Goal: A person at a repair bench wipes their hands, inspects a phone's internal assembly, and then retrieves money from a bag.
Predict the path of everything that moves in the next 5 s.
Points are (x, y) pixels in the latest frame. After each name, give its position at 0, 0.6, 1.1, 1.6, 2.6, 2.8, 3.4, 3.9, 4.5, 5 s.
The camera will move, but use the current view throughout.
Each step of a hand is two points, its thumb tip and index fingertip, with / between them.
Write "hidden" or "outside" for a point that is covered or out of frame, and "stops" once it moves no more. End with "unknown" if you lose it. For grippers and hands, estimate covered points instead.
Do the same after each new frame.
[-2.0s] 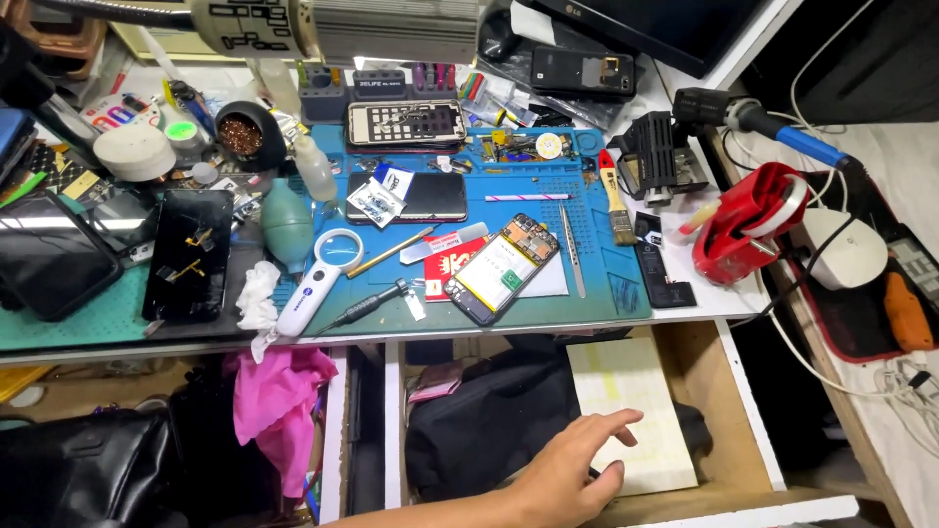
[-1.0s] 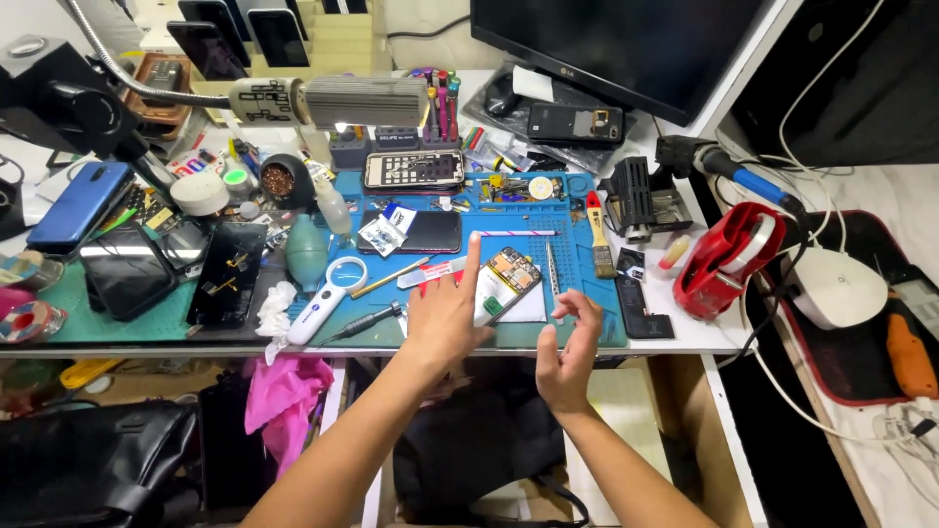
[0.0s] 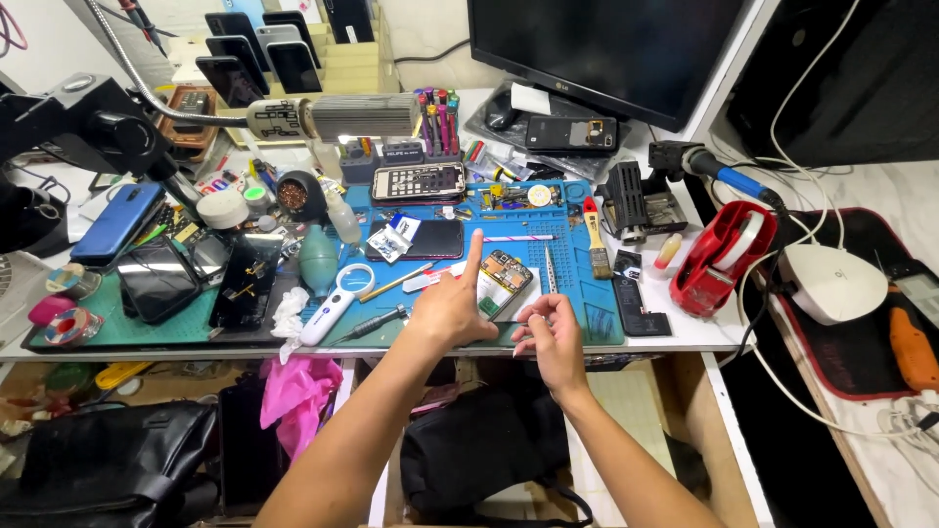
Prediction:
opened phone with exposed battery and circuit board: (496, 287) (454, 364) (452, 387) (453, 392) (452, 398) (452, 397) (463, 403) (463, 412) (463, 411) (448, 405)
left hand: (495, 336)/(480, 230) (454, 414)/(405, 323) (466, 426)/(378, 334) (469, 344)/(391, 271) (463, 346)/(384, 270) (463, 347)/(384, 269) (465, 348)/(447, 301) (467, 349)/(464, 355) (463, 351)/(463, 351) (457, 353)/(417, 287)
right hand: (531, 315)/(534, 312) (478, 348)/(467, 330) (477, 352)/(464, 333) (476, 361)/(466, 336) (480, 363)/(461, 344) (484, 362)/(461, 343) (481, 362)/(463, 340) stops

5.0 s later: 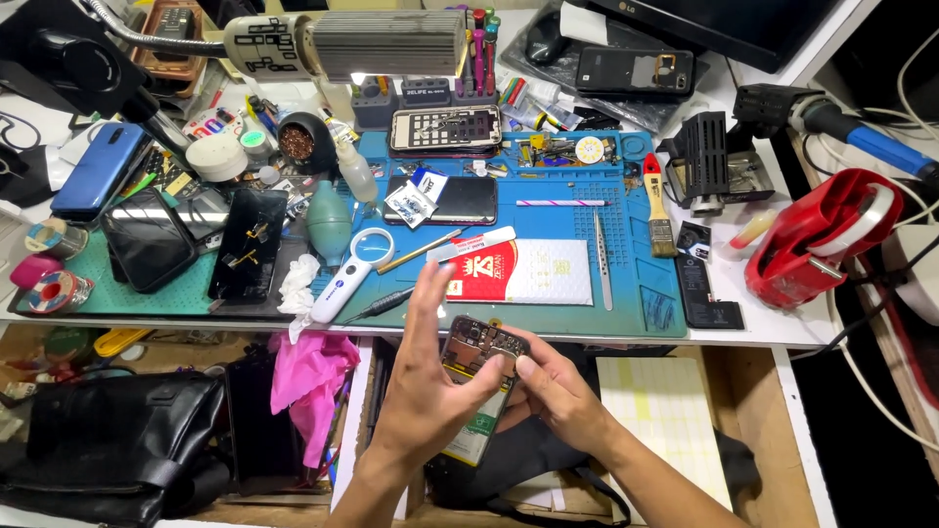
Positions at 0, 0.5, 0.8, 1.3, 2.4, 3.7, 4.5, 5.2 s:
left hand: (499, 356)/(451, 274) (507, 359)/(439, 264) (507, 357)/(439, 265) (506, 358)/(436, 263) (505, 359)/(432, 265) (503, 361)/(427, 270) (502, 364)/(427, 272) (484, 374)/(447, 301)
right hand: (518, 364)/(495, 328) (517, 367)/(493, 333) (519, 368)/(493, 335) (518, 368)/(493, 336) (515, 370)/(488, 340) (514, 372)/(487, 342) (512, 374)/(485, 346) (519, 362)/(490, 335)

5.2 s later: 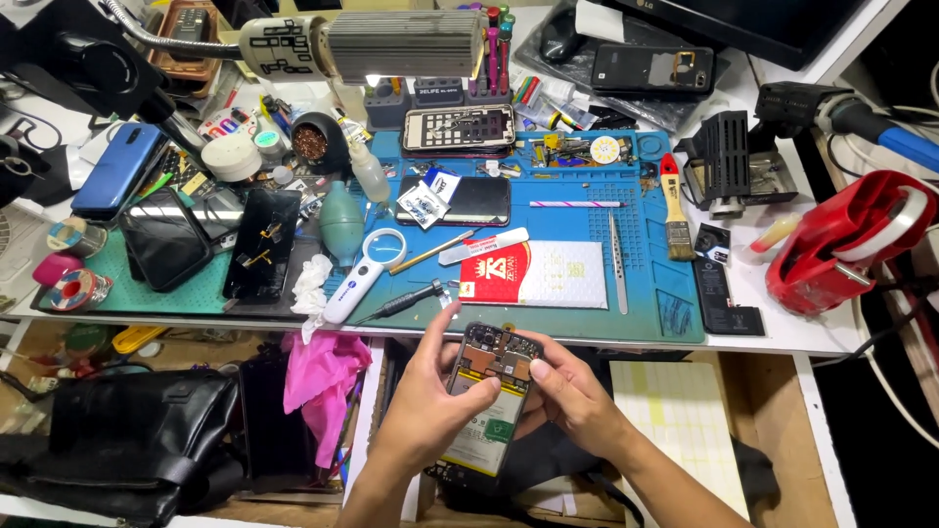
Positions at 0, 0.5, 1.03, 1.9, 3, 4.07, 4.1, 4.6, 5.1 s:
opened phone with exposed battery and circuit board: (484, 405) (484, 412) (497, 404) (497, 425) (494, 392) (499, 369) stops
left hand: (497, 378)/(460, 303) (508, 367)/(491, 350) (515, 359)/(495, 346) (519, 349)/(514, 357) (522, 376)/(456, 308) (526, 362)/(492, 310) stops
right hand: (533, 366)/(503, 338) (529, 377)/(497, 345) (521, 366)/(499, 359) (512, 374)/(495, 377) (523, 373)/(507, 375) stops

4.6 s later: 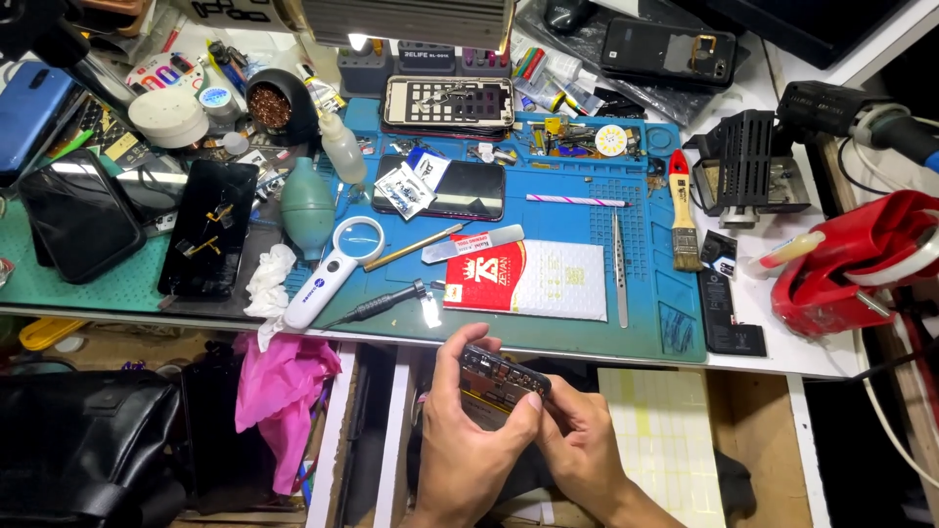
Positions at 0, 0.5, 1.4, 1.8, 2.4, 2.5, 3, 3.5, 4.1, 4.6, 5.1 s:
opened phone with exposed battery and circuit board: (496, 399) (495, 399) (496, 398) (496, 398) (493, 401) (493, 401) (493, 401) (503, 413) (515, 430) stops
left hand: (531, 399)/(491, 329) (529, 398)/(492, 330) (530, 400)/(492, 329) (530, 400)/(492, 329) (529, 401)/(494, 333) (528, 402)/(493, 335) (531, 398)/(488, 323) (511, 381)/(507, 376) (533, 375)/(528, 387) stops

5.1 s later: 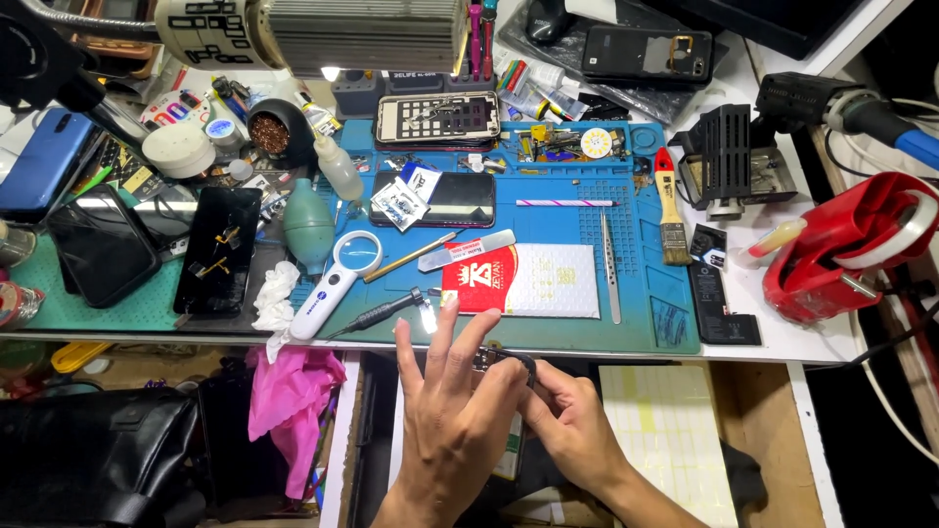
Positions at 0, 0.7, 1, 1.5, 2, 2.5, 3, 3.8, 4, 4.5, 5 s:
opened phone with exposed battery and circuit board: (509, 428) (491, 416) (490, 415) (489, 420) (489, 420) (483, 424) (484, 422) (492, 435) stops
left hand: (514, 370)/(513, 381) (505, 384)/(488, 340) (507, 383)/(489, 349) (505, 389)/(489, 360) (497, 385)/(476, 346) (498, 381)/(467, 352) (498, 382)/(471, 349) (510, 374)/(504, 374) (510, 372)/(500, 377) (517, 369)/(503, 376) (499, 369)/(490, 376)
right hand: (511, 389)/(502, 395) (518, 392)/(497, 377) (532, 396)/(494, 379) (531, 390)/(498, 385) (520, 397)/(491, 374) (501, 418)/(483, 367) (503, 416)/(485, 367) (497, 416)/(483, 381) (498, 415)/(486, 382) (494, 413)/(484, 379) (495, 415)/(482, 371)

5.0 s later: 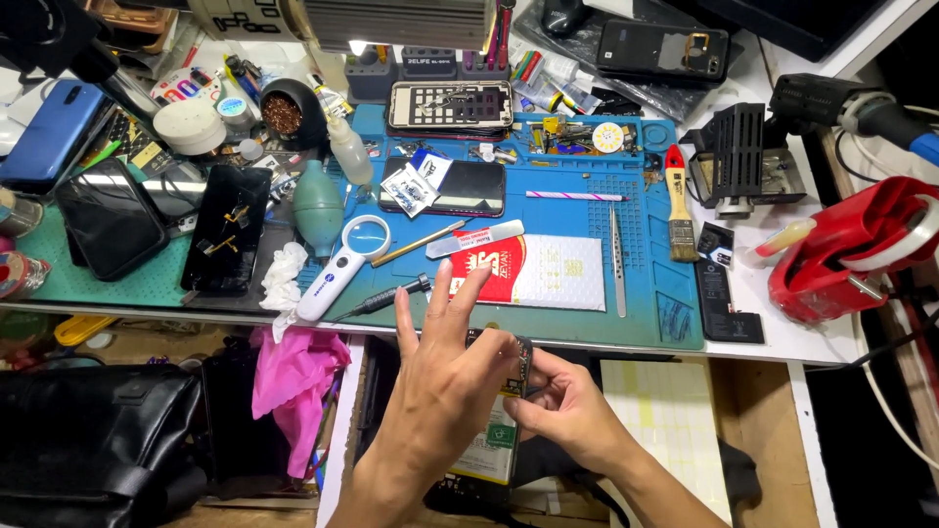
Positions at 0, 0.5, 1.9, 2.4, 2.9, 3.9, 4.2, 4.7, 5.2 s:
opened phone with exposed battery and circuit board: (499, 417) (499, 418) (502, 421) (505, 423) (505, 422) (486, 407) (487, 402) (485, 394) (490, 394)
left hand: (508, 356)/(500, 362) (507, 349)/(502, 363) (509, 354)/(507, 365) (514, 356)/(509, 367) (517, 358)/(509, 368) (510, 374)/(428, 289) (516, 376)/(433, 286) (526, 384)/(443, 296) (526, 372)/(520, 372)
right hand: (501, 402)/(489, 360) (502, 403)/(493, 369) (503, 407)/(492, 365) (517, 397)/(495, 373) (522, 383)/(498, 380) (521, 385)/(489, 362) (518, 390)/(490, 371) (522, 390)/(499, 388) (518, 390)/(501, 390)

